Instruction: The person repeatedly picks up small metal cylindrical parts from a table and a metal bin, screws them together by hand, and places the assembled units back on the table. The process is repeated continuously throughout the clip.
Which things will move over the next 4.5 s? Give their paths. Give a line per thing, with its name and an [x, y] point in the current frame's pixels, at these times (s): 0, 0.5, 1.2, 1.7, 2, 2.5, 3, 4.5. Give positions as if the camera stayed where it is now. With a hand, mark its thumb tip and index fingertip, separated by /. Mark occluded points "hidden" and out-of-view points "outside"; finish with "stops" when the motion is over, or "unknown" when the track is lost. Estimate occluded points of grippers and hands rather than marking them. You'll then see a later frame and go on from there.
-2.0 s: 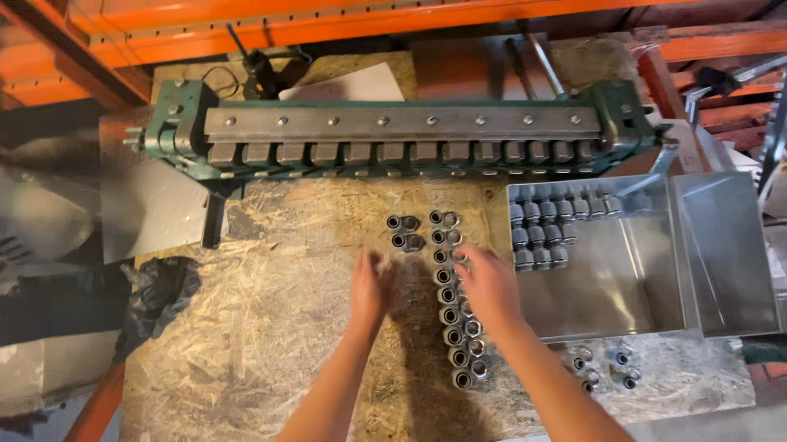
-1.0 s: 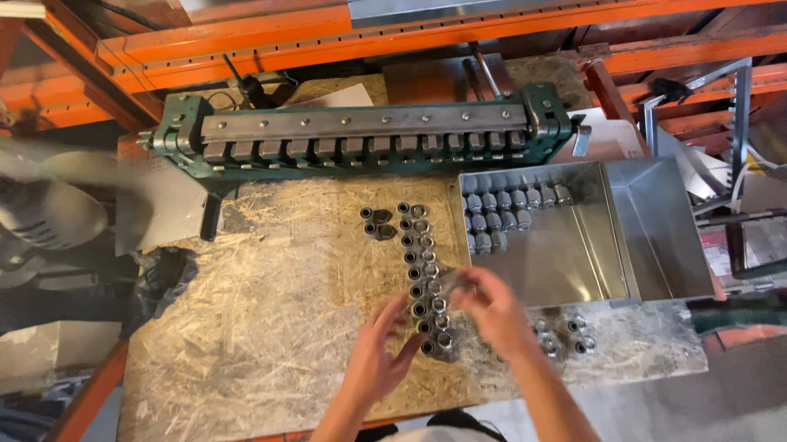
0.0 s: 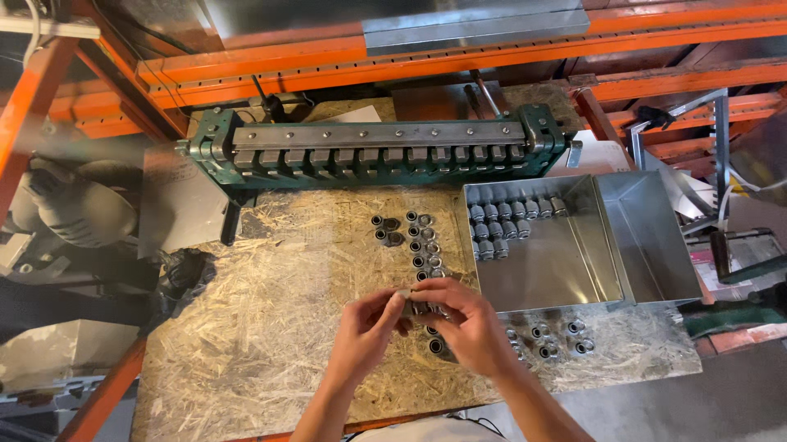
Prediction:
steel hex fitting body: [405, 303] [411, 295] [404, 297] [405, 298] [401, 297] [378, 293] [378, 255] [386, 248]
shiny steel hex nut: [416, 302] [425, 293] [421, 296] [422, 297] [425, 291] [436, 283] [399, 245] [401, 249]
left hand: [404, 299]/[417, 302] [418, 305]/[414, 279] [414, 310]/[409, 282] [414, 309]/[409, 280] [410, 311]/[405, 282] [387, 301]/[372, 281] [386, 264]/[379, 247] [386, 307]/[376, 299]
right hand: [422, 319]/[410, 298] [437, 285]/[422, 283] [462, 274]/[436, 275] [430, 282]/[415, 285] [436, 307]/[433, 282] [436, 303]/[440, 275] [403, 253]/[408, 244] [512, 256]/[522, 259]

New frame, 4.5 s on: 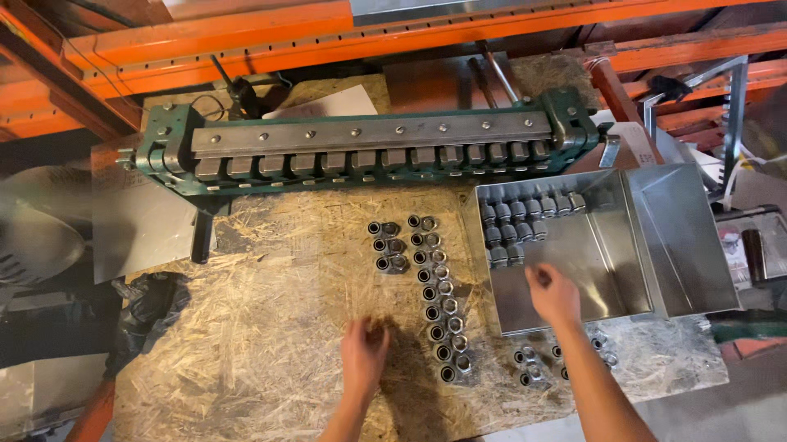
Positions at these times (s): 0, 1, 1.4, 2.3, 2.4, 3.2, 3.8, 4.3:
steel hex fitting body: [515, 253] [465, 335] [449, 355] [413, 348] [412, 353] [414, 351] [419, 354] [417, 359]
shiny steel hex nut: [516, 260] [477, 336] [467, 356] [433, 352] [432, 353] [436, 352] [443, 357] [440, 362]
left hand: [386, 331]/[375, 321] [470, 376]/[468, 334] [465, 414]/[465, 379] [424, 398]/[413, 357] [424, 396]/[411, 358] [431, 403]/[420, 363] [431, 404]/[426, 367] [429, 409]/[424, 375]
right hand: [526, 269]/[536, 269] [486, 360]/[472, 326] [472, 361]/[459, 330] [446, 388]/[428, 347] [480, 361]/[447, 341] [468, 347]/[434, 333] [466, 362]/[436, 341] [454, 395]/[438, 343]

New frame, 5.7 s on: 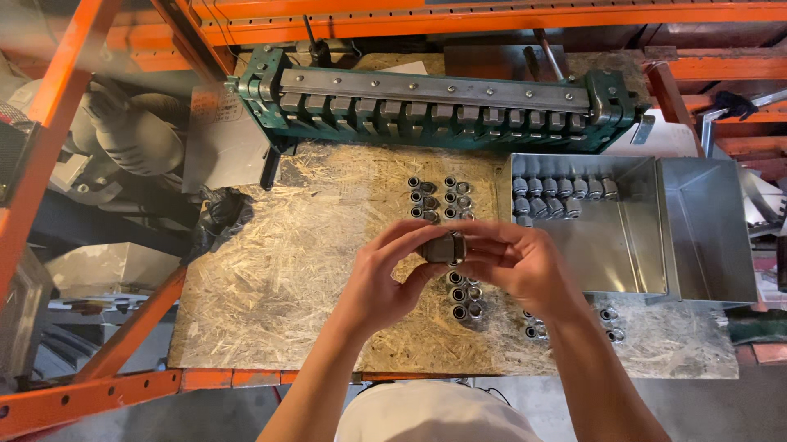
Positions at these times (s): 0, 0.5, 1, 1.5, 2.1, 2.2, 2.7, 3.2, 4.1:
steel hex fitting body: [439, 248] [436, 246] [399, 239] [409, 233] [415, 229] stops
shiny steel hex nut: [457, 248] [458, 245] [468, 238] [438, 232] stops
steel hex fitting body: [525, 222] [525, 222] [525, 222] [525, 222] [525, 222] [525, 222] [525, 222] [525, 222] [447, 291]
shiny steel hex nut: hidden hidden hidden [526, 225] [526, 225] [526, 225] [526, 225] [526, 225] [457, 292]
left hand: [441, 264]/[444, 229] [439, 262]/[443, 228] [412, 253]/[398, 226] [415, 246]/[411, 229] [420, 246]/[415, 229] [420, 245]/[415, 229] [422, 241]/[416, 224] [399, 316]/[391, 298] [449, 304]/[453, 279]
right hand: [457, 275]/[453, 230] [456, 270]/[455, 232] [470, 260]/[473, 229] [435, 241]/[443, 229] [440, 231]/[440, 226] [440, 229]/[440, 225] [498, 249]/[503, 247] [531, 231]/[542, 233] [451, 298]/[448, 283]

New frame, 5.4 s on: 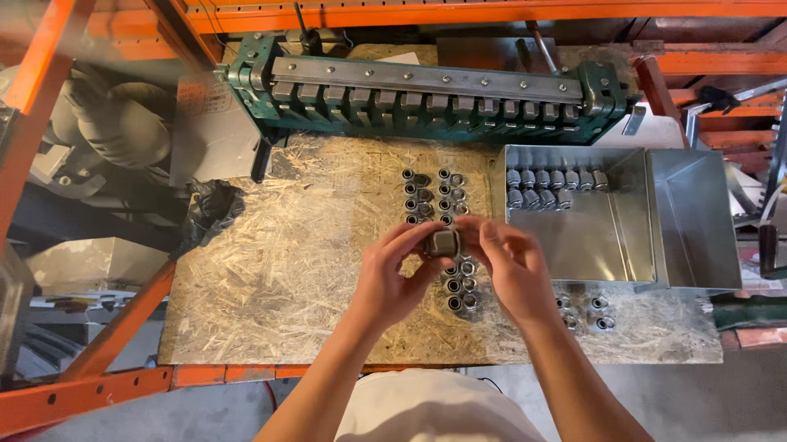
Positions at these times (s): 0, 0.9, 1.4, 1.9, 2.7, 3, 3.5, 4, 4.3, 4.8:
steel hex fitting body: [441, 243] [445, 244] [445, 246] [443, 245] [440, 249] [425, 239] [406, 241] [403, 246] [403, 243] [415, 239]
shiny steel hex nut: [456, 242] [460, 244] [461, 247] [459, 245] [458, 250] [462, 250] [449, 243] [429, 241] stops
left hand: [450, 259]/[442, 225] [456, 256]/[448, 223] [454, 259]/[447, 227] [452, 258]/[446, 226] [448, 261]/[445, 229] [434, 251]/[430, 231] [412, 255]/[404, 235] [410, 258]/[403, 242] [410, 256]/[404, 240] [421, 254]/[412, 236]
right hand: [487, 230]/[459, 228] [496, 222]/[468, 219] [490, 220]/[471, 219] [460, 263]/[459, 233] [458, 259]/[455, 238] [458, 273]/[462, 237] [440, 248]/[446, 230] [429, 249]/[436, 236] [439, 226]/[446, 221] [519, 257]/[527, 256]

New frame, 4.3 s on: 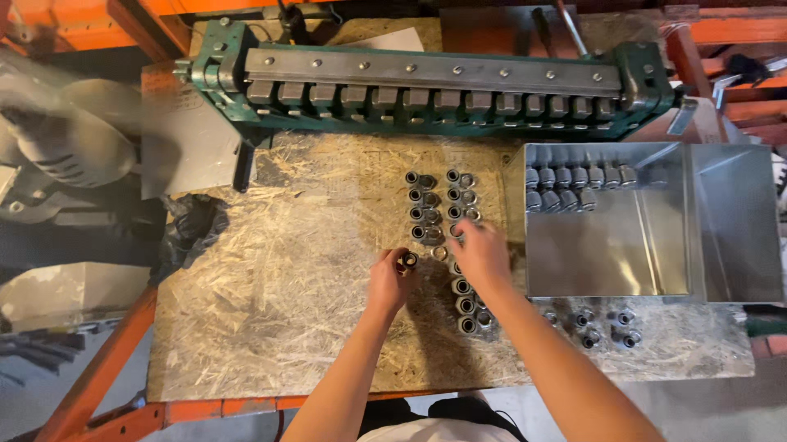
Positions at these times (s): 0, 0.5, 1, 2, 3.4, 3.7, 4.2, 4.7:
steel hex fitting body: [407, 260] [419, 255] stops
steel hex fitting body: hidden hidden hidden [494, 295] [452, 295] [453, 297] [449, 295] [438, 286]
shiny steel hex nut: hidden hidden hidden [500, 295] [468, 290] [469, 293] [465, 289] [486, 276]
left hand: [414, 272]/[407, 254] [427, 268]/[415, 247] [409, 346]/[402, 329] [470, 337]/[455, 287] [460, 294]/[457, 267] [457, 298]/[455, 275] [453, 299]/[451, 275] [435, 290]/[427, 264]
right hand: [447, 243]/[455, 237] [537, 277]/[546, 276] [542, 251]/[545, 249] [494, 302]/[490, 280] [491, 273]/[474, 268] [488, 270]/[464, 266] [463, 292]/[457, 271] [479, 295]/[482, 258]

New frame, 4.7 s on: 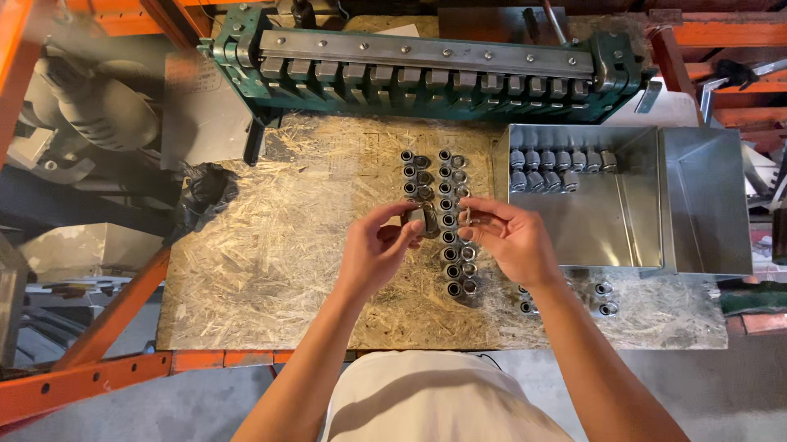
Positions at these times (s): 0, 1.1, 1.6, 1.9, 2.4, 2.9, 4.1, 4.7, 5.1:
steel hex fitting body: [421, 221] [414, 245] stops
shiny steel hex nut: [465, 219] [477, 248] [454, 247] [436, 241] stops
left hand: [418, 225]/[413, 207] [417, 254]/[411, 235] [410, 267]/[402, 242] [397, 292]/[388, 273] [390, 298]/[382, 280] [411, 254]/[415, 242] [417, 265]/[410, 242] [394, 318]/[387, 308] [390, 333]/[382, 329]
right hand: [458, 235]/[461, 203] [469, 266]/[477, 236] [448, 256]/[450, 232] [436, 253]/[434, 226] [432, 253]/[433, 232] [436, 253]/[434, 234] [528, 249]/[536, 249] [554, 238]/[559, 238] [571, 186]/[580, 191]

